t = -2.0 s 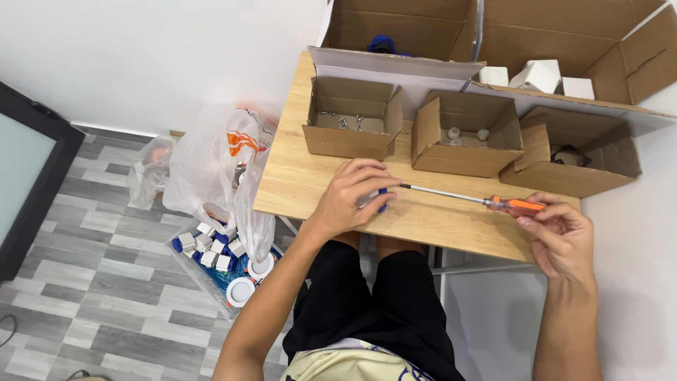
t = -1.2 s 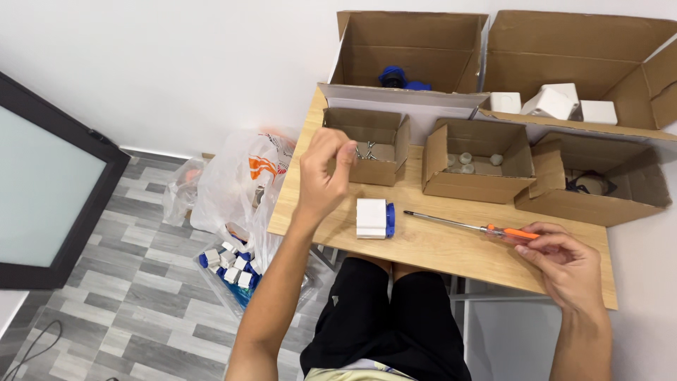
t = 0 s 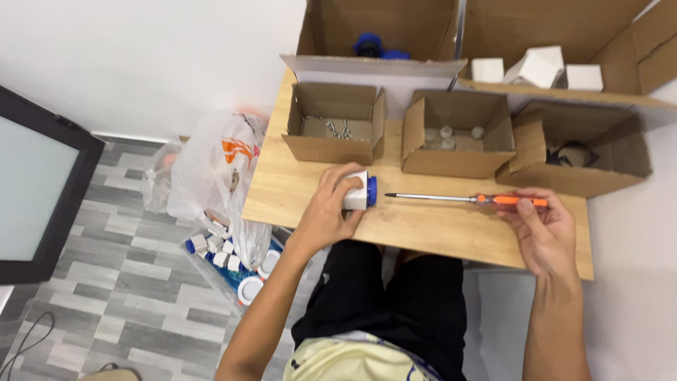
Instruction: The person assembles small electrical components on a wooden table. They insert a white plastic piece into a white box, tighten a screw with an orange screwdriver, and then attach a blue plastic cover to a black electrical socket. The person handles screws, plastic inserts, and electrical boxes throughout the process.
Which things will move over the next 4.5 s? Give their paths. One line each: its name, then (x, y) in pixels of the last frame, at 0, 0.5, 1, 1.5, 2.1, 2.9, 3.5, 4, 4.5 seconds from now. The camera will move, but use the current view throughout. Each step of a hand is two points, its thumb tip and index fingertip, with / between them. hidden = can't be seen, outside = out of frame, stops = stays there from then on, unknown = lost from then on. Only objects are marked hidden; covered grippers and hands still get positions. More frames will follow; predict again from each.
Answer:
orange-handled screwdriver: (471, 199) (467, 208) (466, 211) (463, 209) (461, 209) (461, 217) stops
left hand: (361, 209)/(360, 189) (371, 208)/(373, 188) (371, 211)/(376, 190) (370, 213)/(376, 192) stops
right hand: (521, 204)/(518, 197) (521, 208)/(516, 202) (518, 212)/(513, 205) (512, 210)/(509, 203) (510, 209)/(505, 204) (515, 202)/(501, 221) (496, 207)/(490, 232) (494, 232)/(499, 215) (496, 210)/(482, 230)

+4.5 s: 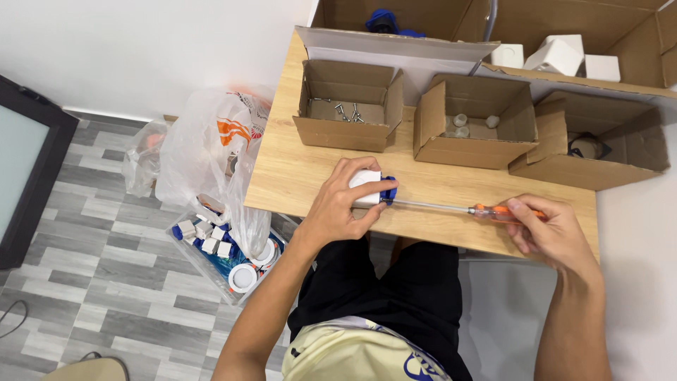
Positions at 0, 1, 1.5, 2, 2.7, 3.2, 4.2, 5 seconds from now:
right hand: (510, 201)/(494, 221) (510, 207)/(501, 204) (521, 211)/(517, 194) (513, 209)/(505, 201) (521, 209)/(512, 203) (520, 212)/(512, 205) (515, 191)/(527, 252) (509, 203)/(495, 206)

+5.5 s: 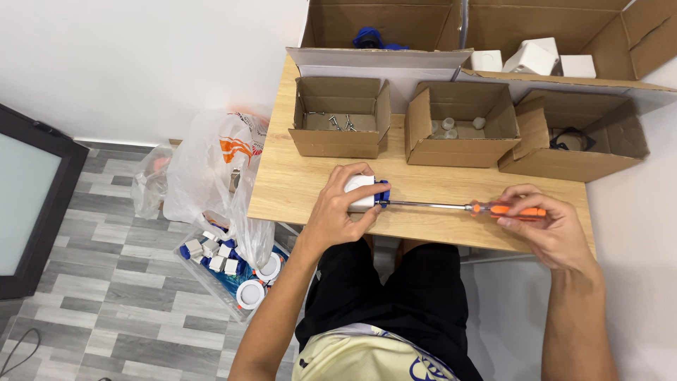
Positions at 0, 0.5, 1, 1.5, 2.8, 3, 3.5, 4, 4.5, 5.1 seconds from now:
orange-handled screwdriver: (467, 207) (467, 213) (467, 208) (468, 212) (478, 210) (480, 210) (419, 236) (390, 269) (391, 262) (395, 258)
small metal screw: hidden hidden hidden hidden (387, 196) (399, 180) (364, 180) hidden hidden hidden
left hand: (377, 205)/(387, 187) (378, 206)/(388, 186) (378, 205)/(388, 187) (378, 206)/(388, 186) (376, 207)/(386, 187) (375, 207)/(378, 177) (356, 210)/(358, 176) (349, 212)/(366, 208) (294, 152)/(312, 140) (340, 111)/(335, 99)
right hand: (502, 225)/(506, 217) (516, 204)/(493, 214) (512, 221)/(515, 211) (509, 214)/(496, 215) (516, 235)/(526, 228) (514, 244)/(526, 232) (452, 278)/(459, 257) (408, 299)/(399, 276) (405, 299)/(391, 280) (407, 298)/(397, 276)

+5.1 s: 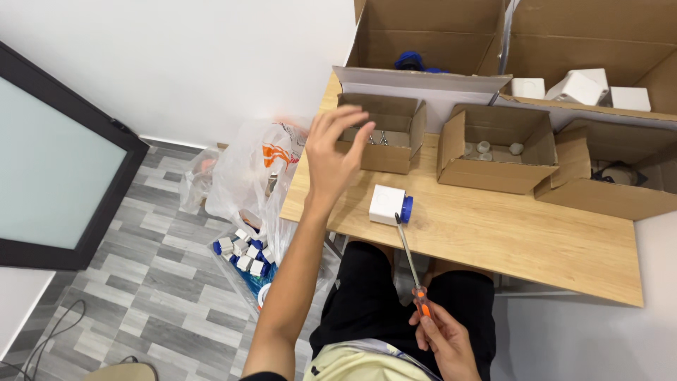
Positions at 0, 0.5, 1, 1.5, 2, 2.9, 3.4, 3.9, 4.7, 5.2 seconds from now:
orange-handled screwdriver: (415, 275) (441, 271) (473, 276) (482, 293) (480, 292) (484, 272) (485, 272) (488, 265) stops
white plastic electrical box: (386, 204) (387, 203) (387, 216) (386, 222) stops
blue and black socket: (406, 210) (407, 208) (407, 217) (405, 223) (405, 224) stops
left hand: (374, 125)/(369, 113) (405, 202)/(399, 178) (406, 234)/(405, 211) (403, 243)/(409, 226) (401, 244)/(410, 228) stops
right hand: (423, 316)/(415, 294) (458, 313)/(454, 290) (507, 317)/(505, 293) (513, 319)/(512, 301) (509, 317)/(507, 298) (508, 297)/(508, 275) (528, 274)/(509, 278) (529, 282)/(533, 286) (527, 285)/(534, 270) (529, 275)/(514, 272)

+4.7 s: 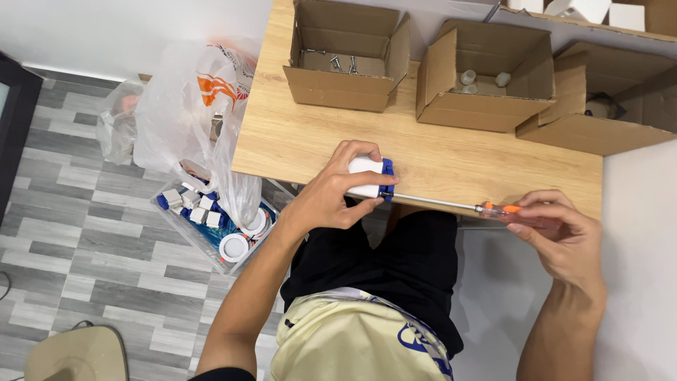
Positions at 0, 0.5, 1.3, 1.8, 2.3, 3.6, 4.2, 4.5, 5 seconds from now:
orange-handled screwdriver: (473, 207) (472, 212) (474, 213) (474, 211) (475, 213) (473, 216) (484, 210) (492, 197) (494, 177)
small metal screw: hidden hidden hidden hidden hidden hidden (388, 186) (394, 175) (398, 157)
left hand: (381, 198)/(396, 181) (381, 198)/(396, 182) (379, 198)/(396, 182) (379, 198)/(396, 182) (381, 197)/(396, 181) (379, 199)/(395, 182) (380, 200)/(392, 180) (390, 207)/(392, 176) (402, 162)/(405, 152)
right hand: (510, 229)/(520, 214) (516, 220)/(500, 217) (518, 221)/(503, 215) (525, 239)/(524, 210) (515, 235)/(518, 220) (543, 224)/(513, 207) (529, 239)/(540, 229) (541, 223)/(552, 212) (542, 197)/(550, 186)

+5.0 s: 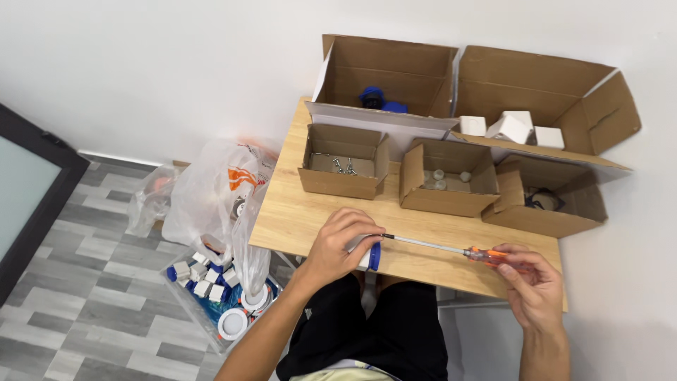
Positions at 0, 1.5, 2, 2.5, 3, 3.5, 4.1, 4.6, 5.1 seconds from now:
orange-handled screwdriver: (461, 251) (427, 214) (442, 212) stops
white plastic electrical box: (360, 252) (366, 224) (374, 222) (368, 203) stops
blue and black socket: (374, 256) (379, 227) (388, 227) (426, 200) (462, 116) (452, 114) (453, 114) (449, 109) (448, 104)
left hand: (381, 237)/(383, 230) (360, 211)/(364, 211) (364, 207)/(371, 207) (406, 168)/(413, 150) (442, 96)/(480, 89) (433, 109)/(467, 92) (440, 111)/(471, 91) (438, 109)/(463, 88) (438, 106)/(459, 83)
right hand: (503, 269)/(508, 259) (443, 233)/(448, 228) (381, 246)/(384, 207) (421, 227)/(437, 179) (450, 146)/(489, 84) (479, 126)/(472, 97) (477, 97)/(473, 94) (482, 110)/(477, 113) (483, 110)/(477, 112)

